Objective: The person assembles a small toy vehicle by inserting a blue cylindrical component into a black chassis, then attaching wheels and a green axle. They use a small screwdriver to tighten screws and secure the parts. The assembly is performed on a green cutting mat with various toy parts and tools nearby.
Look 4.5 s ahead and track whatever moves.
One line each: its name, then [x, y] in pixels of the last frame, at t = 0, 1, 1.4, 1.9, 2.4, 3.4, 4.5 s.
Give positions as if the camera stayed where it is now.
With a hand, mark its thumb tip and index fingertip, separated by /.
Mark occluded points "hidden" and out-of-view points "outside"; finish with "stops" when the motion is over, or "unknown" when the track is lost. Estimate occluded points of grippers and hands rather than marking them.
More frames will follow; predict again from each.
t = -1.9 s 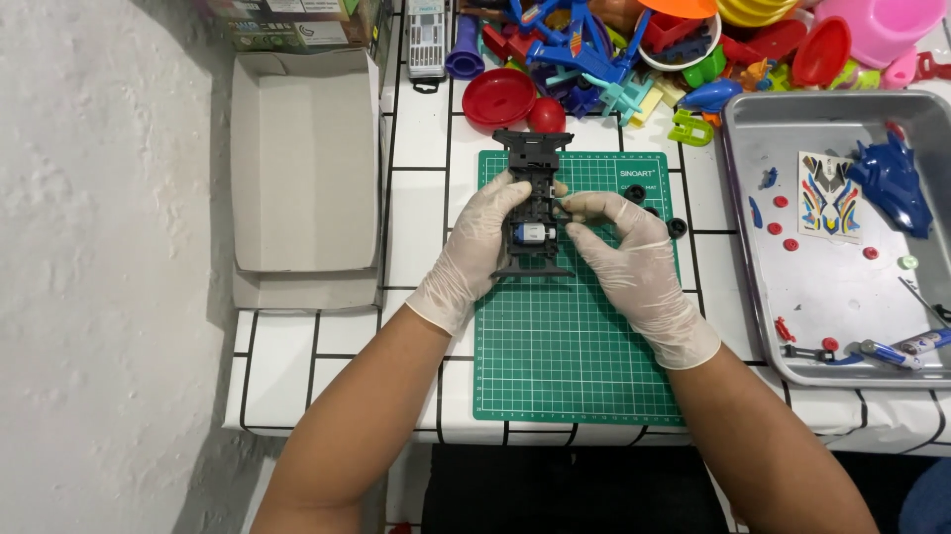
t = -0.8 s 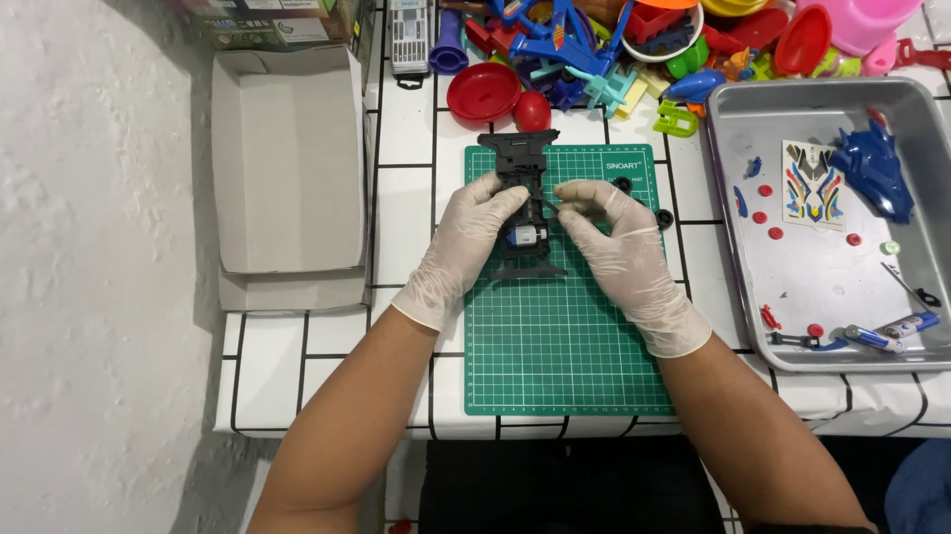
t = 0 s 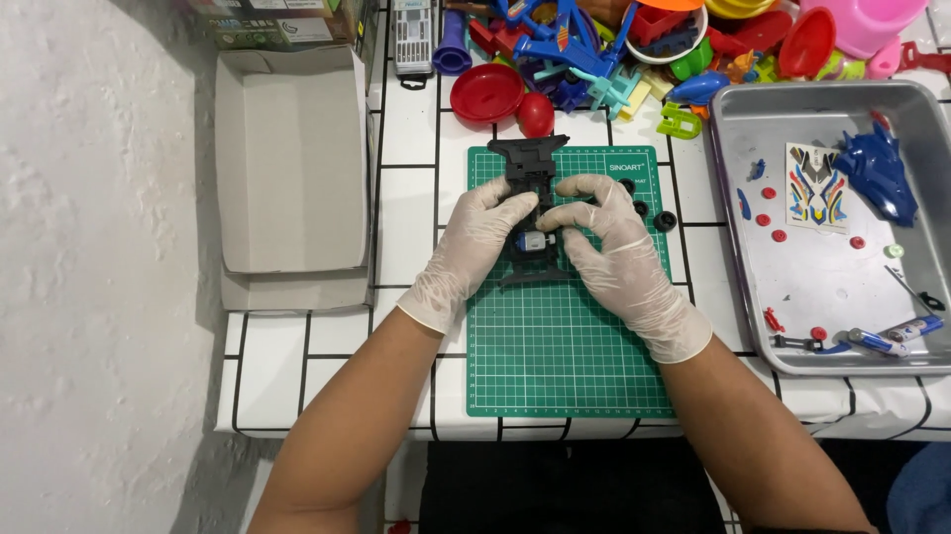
black toy car chassis: [530, 211] [538, 221] [540, 221] [537, 218] [543, 232] [545, 255] [545, 255]
left hand: [549, 197]/[549, 177] [565, 205]/[561, 190] [566, 207]/[561, 187] [562, 202]/[552, 180] [505, 160]/[506, 145] [508, 204]/[510, 197] [533, 186]/[524, 133]
right hand: [570, 230]/[543, 227] [566, 219]/[552, 194] [567, 222]/[554, 188] [564, 216]/[569, 187] [566, 232]/[571, 211] [596, 230]/[611, 241] [870, 340]/[864, 330]

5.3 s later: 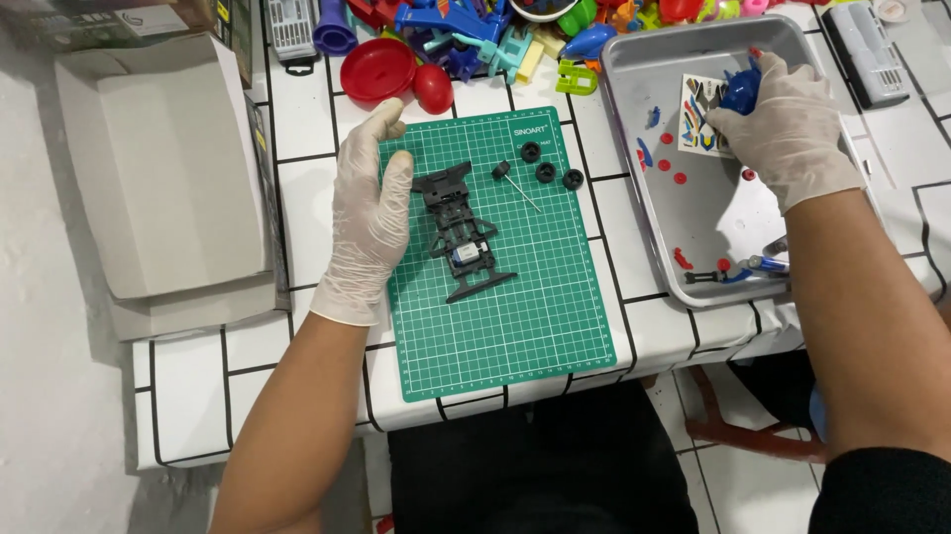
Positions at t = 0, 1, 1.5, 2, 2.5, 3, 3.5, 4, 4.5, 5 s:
black toy car chassis: [459, 231] [459, 231] [459, 231] [459, 231] [459, 232] [458, 241] [456, 248] [461, 243] [462, 262] [472, 264]
blue toy car body shell: [741, 89] [713, 139] stops
small light green gear: hidden hidden hidden [713, 153] [563, 173] [508, 167] [508, 169] [522, 165] [499, 186] [483, 201]
left hand: [401, 155]/[396, 105] [408, 153]/[405, 108] [409, 152]/[415, 117] [428, 161]/[433, 129] [435, 187]/[448, 161] [420, 203]/[428, 191] [415, 243]/[459, 190] [438, 264]/[431, 220] [473, 297]/[424, 257] [489, 201]/[489, 201]
right hand: [707, 114]/[767, 53] [737, 106]/[742, 98] [784, 180]/[776, 181] [711, 159]/[713, 144] [569, 173]/[572, 156] [511, 170]/[515, 155] [517, 170]/[518, 162] [529, 163]/[529, 156] [505, 183]/[503, 180] [487, 204]/[486, 192]

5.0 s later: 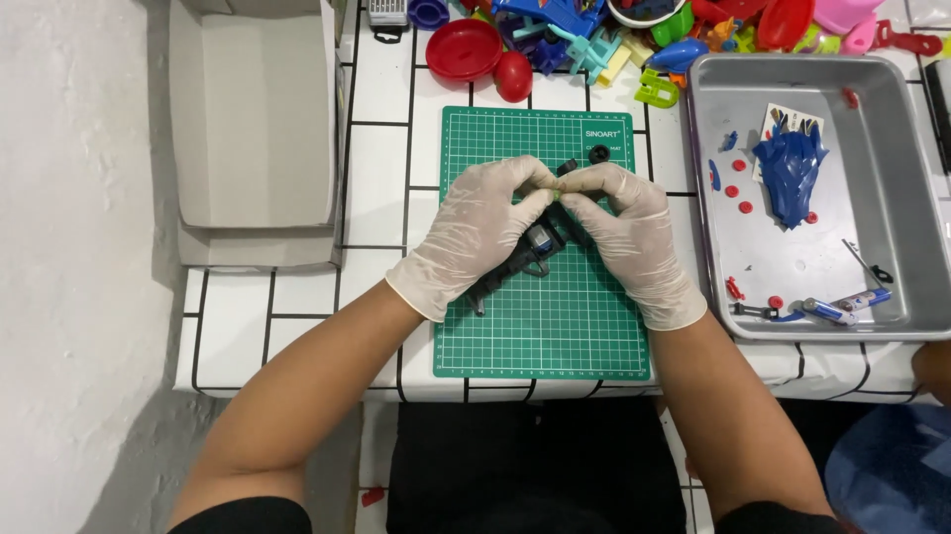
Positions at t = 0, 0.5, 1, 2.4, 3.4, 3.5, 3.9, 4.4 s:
small light green gear: [556, 193] [536, 198] hidden [541, 211] hidden hidden hidden hidden
black wheel with metal axle: [568, 168] [564, 170] [633, 255] [584, 282] [577, 265] [577, 265] stops
left hand: [558, 195]/[558, 195] [535, 197]/[523, 205] [530, 206]/[520, 220] [539, 215]/[525, 225] [542, 214]/[528, 225] stops
right hand: [554, 197]/[557, 186] [569, 180]/[557, 154] [627, 276]/[652, 216] [576, 292]/[591, 271] [569, 274]/[583, 255] [569, 274]/[585, 254] [569, 269]/[585, 251] [569, 264]/[585, 247]

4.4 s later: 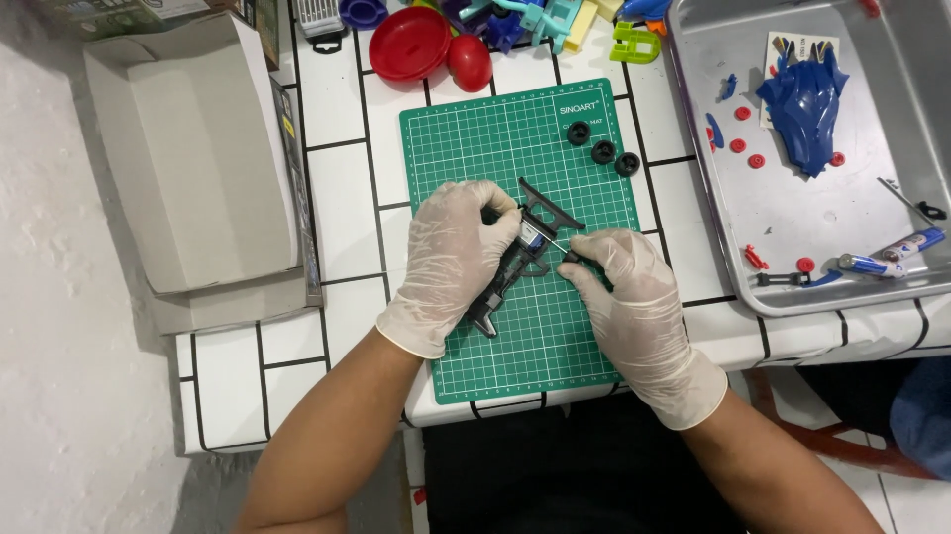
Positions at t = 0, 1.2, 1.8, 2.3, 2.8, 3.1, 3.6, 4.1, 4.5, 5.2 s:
black toy car chassis: [514, 260] [513, 260] [511, 258] [532, 241] [527, 244] [514, 223] [478, 188] [488, 193] [483, 197] [479, 191]
small light green gear: hidden hidden hidden [527, 199] [523, 195] [496, 176] [457, 147] [464, 153] [463, 154] hidden
black wheel with metal axle: [568, 254] [568, 253] [567, 251] [599, 228] [597, 226] [581, 199] [529, 144] [537, 146] stops
left hand: [521, 216]/[512, 226] [518, 218]/[512, 231] [519, 215]/[514, 227] [525, 205]/[527, 187] [522, 193]/[523, 165] [507, 177]/[502, 146] [460, 146]/[449, 116] [467, 159]/[453, 130] stops
right hand: [559, 265]/[573, 244] [561, 263]/[575, 243] [558, 261]/[569, 239] [593, 242]/[609, 216] [590, 239]/[608, 215] [573, 210]/[593, 186] [519, 158]/[533, 126] [534, 155]/[540, 124] [535, 159]/[543, 129] [540, 162]/[540, 132]

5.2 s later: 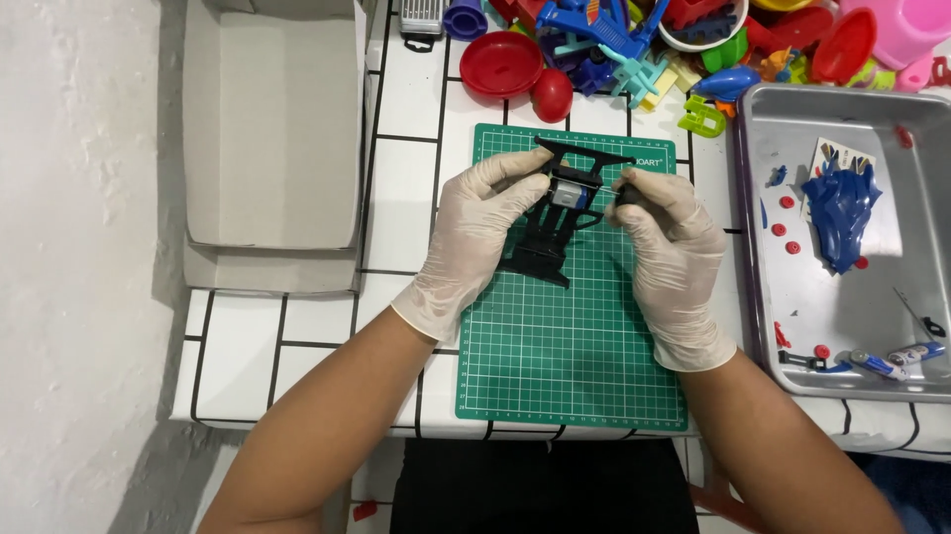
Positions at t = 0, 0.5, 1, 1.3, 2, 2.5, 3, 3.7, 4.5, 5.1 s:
black toy car chassis: [557, 217] [563, 222] [562, 223] [562, 212] [564, 213] [580, 231] [582, 237] [583, 227] [585, 235] [601, 164]
small light green gear: hidden hidden hidden [563, 178] [561, 181] hidden hidden [577, 195] [584, 190] [654, 149]
black wheel with metal axle: [624, 194] [627, 195] [628, 197] [627, 192] [631, 202] [648, 213] [648, 224] [638, 203] [638, 216] [645, 209]
left hand: [555, 181]/[550, 152] [558, 185]/[553, 159] [557, 187]/[553, 159] [568, 186]/[562, 142] [562, 182]/[561, 143] [586, 195]/[594, 160] [571, 203]/[578, 174] [579, 199]/[574, 163] [592, 196]/[585, 169] [398, 115]/[427, 86]
right hand: [621, 203]/[627, 176] [623, 205]/[631, 177] [625, 204]/[630, 177] [634, 193]/[629, 172] [620, 209]/[628, 179] [632, 209]/[621, 193] [636, 222]/[630, 201] [650, 198]/[640, 174] [658, 195]/[645, 177] [677, 177]/[684, 165]

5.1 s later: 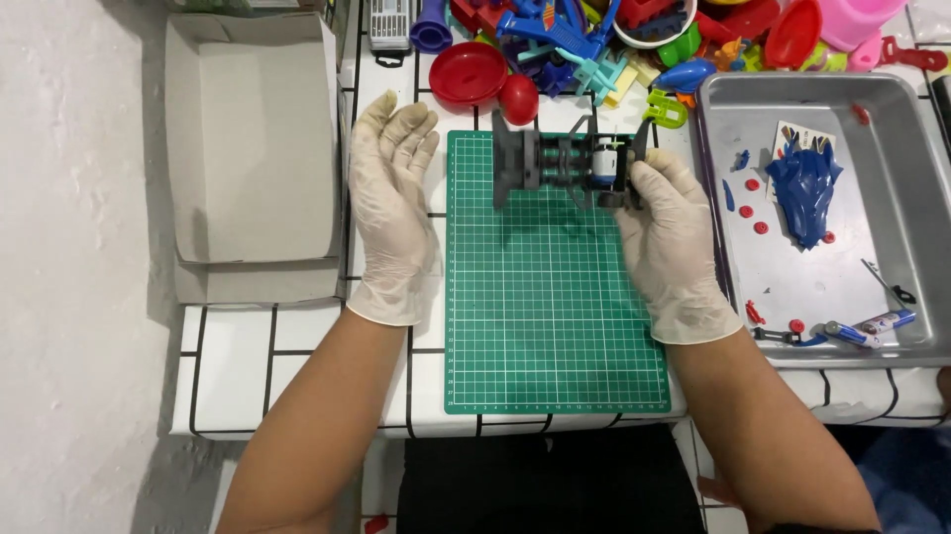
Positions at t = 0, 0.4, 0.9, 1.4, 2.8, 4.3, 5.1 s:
black toy car chassis: [566, 160] [504, 171] [463, 172] [476, 181] [493, 181] [500, 184] [507, 192]
small light green gear: [614, 142] [554, 185] [506, 196] [513, 198] [524, 221] [521, 224] [524, 230]
black wheel with metal axle: [611, 200] [520, 232] [465, 234] [475, 233] hidden hidden hidden
black toy wheel: hidden [627, 196] [627, 196] [618, 198] [551, 218] [546, 226] [541, 229]
left hand: [363, 126]/[391, 98] [492, 161]/[539, 124] [426, 143]/[499, 141] [452, 160]/[495, 150] [452, 153]/[529, 158] [488, 158]/[537, 164] [503, 174]/[535, 166]
right hand: [638, 168]/[643, 156] [547, 218]/[558, 187] [550, 247]/[541, 207] [617, 212]/[619, 188] [549, 235]/[554, 203] [550, 232]/[546, 210] [547, 236]/[546, 214]

